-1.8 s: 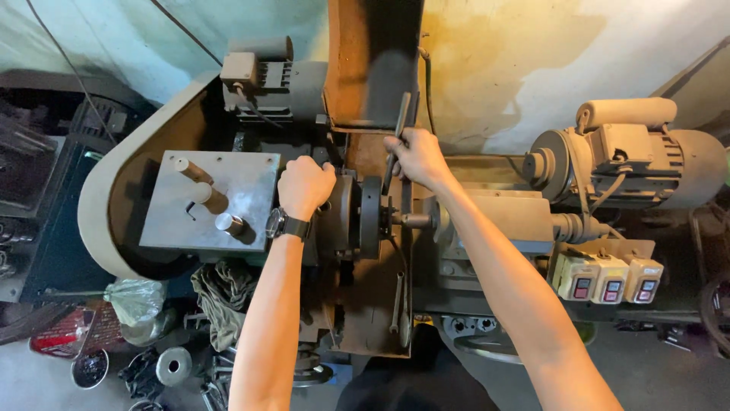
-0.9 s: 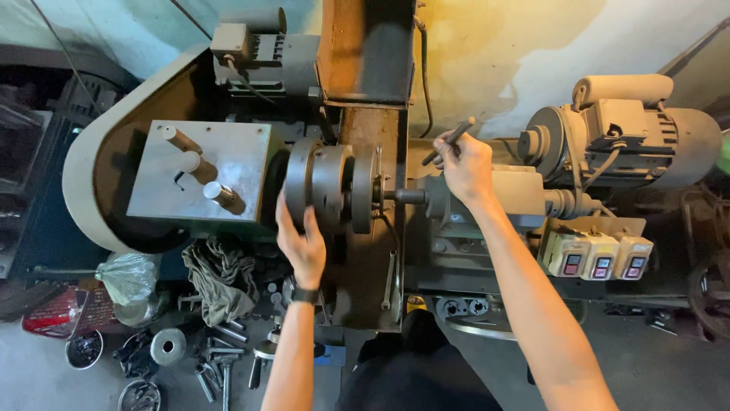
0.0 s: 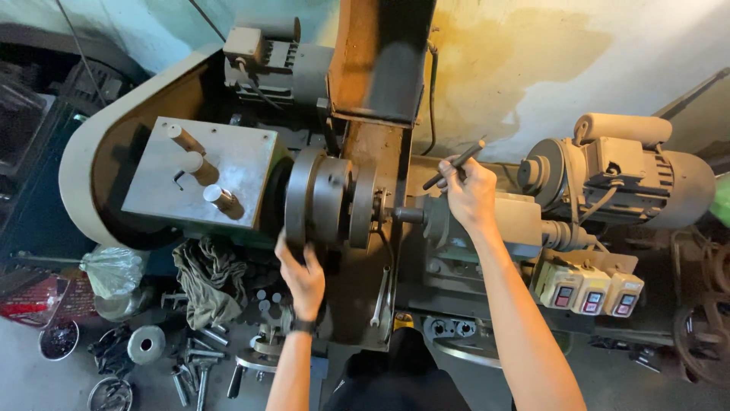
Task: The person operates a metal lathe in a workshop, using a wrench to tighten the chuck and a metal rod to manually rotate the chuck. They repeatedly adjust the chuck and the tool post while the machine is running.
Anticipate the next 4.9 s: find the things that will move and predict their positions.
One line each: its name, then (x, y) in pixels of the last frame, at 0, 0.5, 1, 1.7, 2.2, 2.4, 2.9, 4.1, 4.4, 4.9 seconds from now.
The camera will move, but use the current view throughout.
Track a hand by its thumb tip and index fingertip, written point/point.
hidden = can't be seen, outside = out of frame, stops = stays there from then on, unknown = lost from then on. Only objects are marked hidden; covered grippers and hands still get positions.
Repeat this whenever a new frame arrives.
metal rod: (454, 166) (456, 165) (476, 162) (346, 334) (468, 179) (469, 178) (461, 182) (460, 186) (418, 149) (389, 145)
small handwheel with black handle: (261, 363) (261, 363) (261, 363) (248, 366) (287, 383) stops
left hand: (309, 244)/(285, 229) (322, 163)/(297, 146) (295, 303)/(278, 288) (255, 351)/(228, 359) (318, 201)/(301, 178) (328, 152)/(311, 158) (311, 266)/(294, 250) (316, 170)/(303, 151) (319, 158)/(303, 167) (323, 159)/(301, 168)
right hand: (444, 162)/(444, 164) (447, 162)/(445, 165) (477, 155)/(472, 158) (336, 341)/(325, 338) (464, 171)/(459, 173) (460, 170)/(458, 172) (451, 176)/(451, 177) (451, 181)/(450, 182) (413, 139)/(408, 149) (380, 141)/(385, 156)

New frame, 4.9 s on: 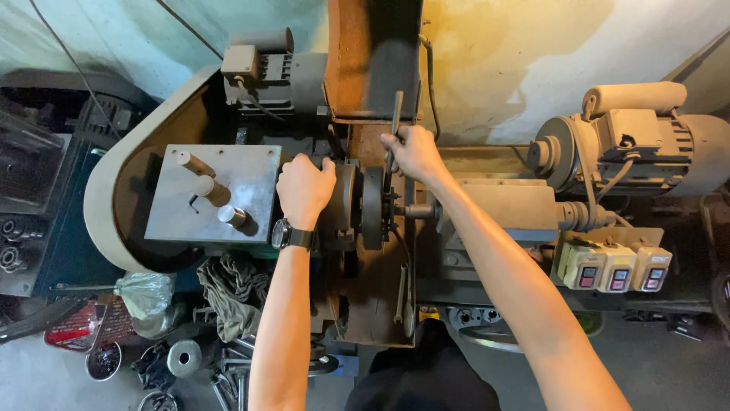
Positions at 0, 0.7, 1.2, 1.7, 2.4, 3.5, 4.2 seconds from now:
metal rod: (394, 139) (457, 159) (457, 160) (458, 161) (492, 202) (479, 160) (461, 167)
round steel lathe chuck: (341, 205) (335, 202) (339, 204) (331, 207) (327, 212) (327, 212) (338, 209)
left hand: (328, 159)/(308, 171) (328, 272)/(300, 250) (318, 173)/(299, 164) (322, 217)/(296, 199) (303, 331)/(293, 321) (312, 268)/(294, 248) (321, 240)/(291, 224)
right hand: (383, 136)/(390, 151) (447, 155)/(446, 160) (448, 156)/(446, 161) (449, 155)/(447, 161) (496, 188)/(485, 189) (464, 158)/(461, 157) (449, 168)/(451, 164)

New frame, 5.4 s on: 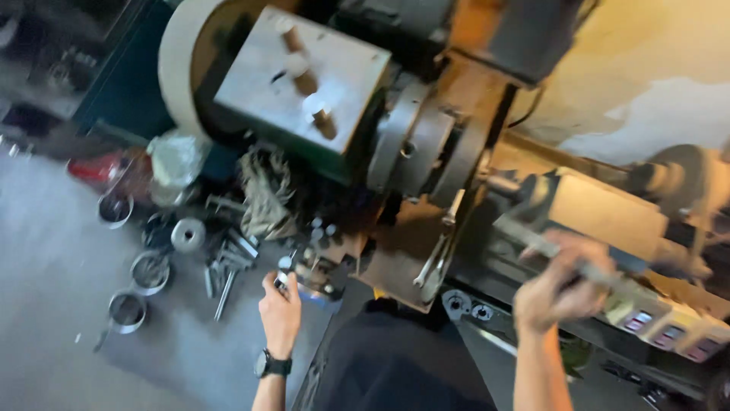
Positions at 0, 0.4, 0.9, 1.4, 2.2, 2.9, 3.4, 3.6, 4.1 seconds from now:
metal rod: (559, 252) (366, 296) (595, 199) (578, 167) (575, 172) (495, 264) (375, 294) (416, 278) (579, 171)
small handwheel with black handle: (310, 285) (300, 287) (312, 290) (345, 311) (345, 311) (309, 291) (296, 290) (299, 286) (412, 312)
left hand: (294, 276)/(283, 272) (296, 278)/(267, 275) (306, 266)/(271, 262) (423, 97)/(403, 100) (428, 104)/(412, 81) (301, 285)/(277, 277) (290, 279)/(271, 282) (291, 281)/(287, 288) (436, 131)/(415, 104)
right hand: (568, 249)/(564, 240) (353, 303)/(354, 291) (582, 185)/(579, 177) (570, 159)/(567, 158) (567, 165)/(562, 166) (494, 257)/(483, 261) (367, 297)/(359, 299) (406, 278)/(396, 277) (570, 164)/(566, 162)

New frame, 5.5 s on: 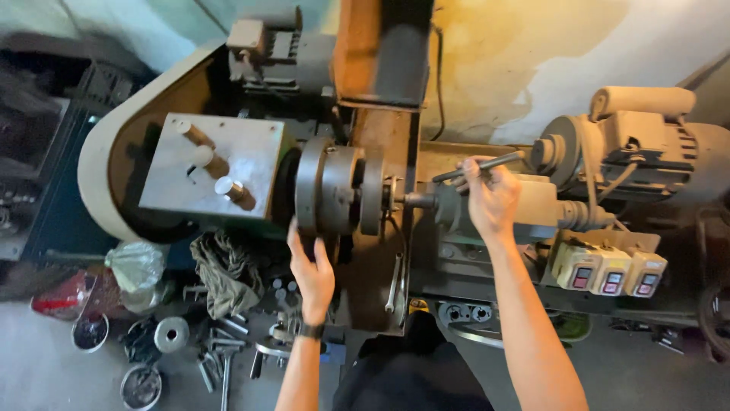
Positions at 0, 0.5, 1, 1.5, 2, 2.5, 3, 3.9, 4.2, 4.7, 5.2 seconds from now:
metal rod: (478, 167) (352, 306) (339, 327) (476, 162) (473, 167) (471, 170) (471, 172) (395, 133) (412, 116) (460, 148) (457, 152)
small handwheel with black handle: (276, 351) (278, 350) (279, 353) (300, 354) stops
left hand: (317, 239)/(296, 220) (277, 343)/(266, 352) (269, 347)/(248, 361) (330, 135)/(311, 144) (319, 249)/(297, 231) (326, 149)/(303, 137) (309, 250)/(288, 234) (336, 142)/(314, 151) (336, 141)/(314, 151) (322, 227)/(297, 208) (333, 140)/(312, 135)
right hand: (467, 163)/(465, 162) (344, 308)/(337, 310) (337, 332)/(324, 332) (468, 155)/(464, 156) (465, 161)/(462, 161) (463, 162)/(459, 164) (463, 165)/(460, 167) (384, 129)/(393, 145) (399, 119)/(401, 130) (452, 144)/(449, 149) (449, 147)/(446, 148)

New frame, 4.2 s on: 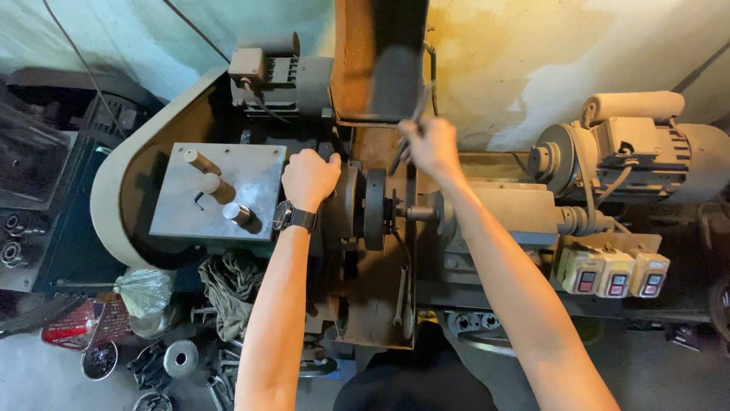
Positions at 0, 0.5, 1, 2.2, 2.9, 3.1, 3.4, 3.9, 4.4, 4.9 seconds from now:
metal rod: (411, 129) (459, 160) (456, 164) (477, 210) (343, 351) (345, 346) (422, 271) (478, 171) stops
round steel lathe chuck: (344, 207) (340, 199) (344, 205) (325, 205) (325, 205) (325, 205) (325, 205) (344, 207) (336, 208) (342, 206)
small handwheel with black handle: (315, 369) (315, 369) (315, 369) (315, 369) (268, 364) (271, 363) (281, 357) outside stops
left hand: (337, 155)/(316, 165) (325, 240)/(300, 223) (334, 155)/(314, 150) (292, 325)/(284, 313) (277, 353)/(263, 360) (276, 353)/(264, 361) (278, 347)/(258, 358) (336, 154)/(314, 148) (321, 237)/(294, 221) (332, 151)/(312, 135)
right hand: (399, 133)/(401, 143) (451, 157)/(449, 161) (449, 159)/(446, 160) (489, 203)/(481, 201) (333, 360)/(327, 355) (336, 355)/(329, 350) (411, 267)/(402, 266) (470, 166)/(468, 166) stops

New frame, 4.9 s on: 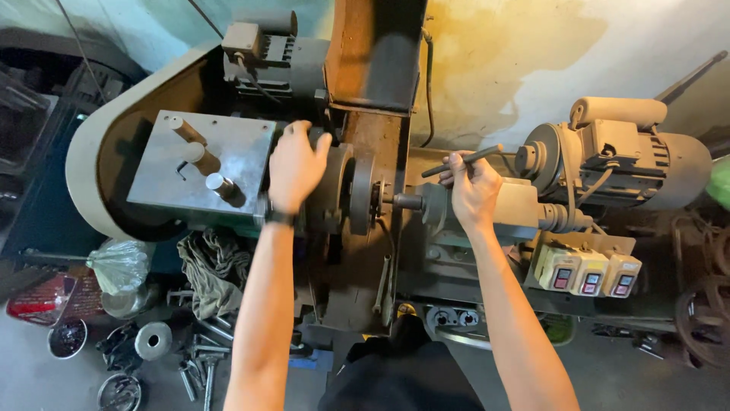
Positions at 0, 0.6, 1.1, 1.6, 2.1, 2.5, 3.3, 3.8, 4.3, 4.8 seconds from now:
metal rod: (462, 161) (474, 176) (324, 334) (426, 244) (458, 161) (459, 164) (440, 168) (386, 141) (453, 149) (445, 161)
small handwheel with black handle: (299, 349) (299, 349) (214, 364) (247, 344) (302, 349) stops
left hand: (326, 132)/(307, 116) (281, 308)/(268, 297) (247, 349)/(222, 356) (260, 334)/(239, 349) (329, 142)/(307, 150) (310, 220)/(286, 203) (322, 150)/(306, 150) (325, 149)/(307, 158) (315, 172)/(300, 157) (328, 171)/(307, 150)
right hand: (455, 155)/(452, 157) (475, 167)/(471, 167) (319, 334)/(312, 338) (424, 238)/(416, 236) (449, 157)/(447, 158) (449, 160)/(447, 160) (450, 156)/(443, 160) (378, 135)/(383, 149) (448, 142)/(444, 150) (441, 158)/(438, 159)

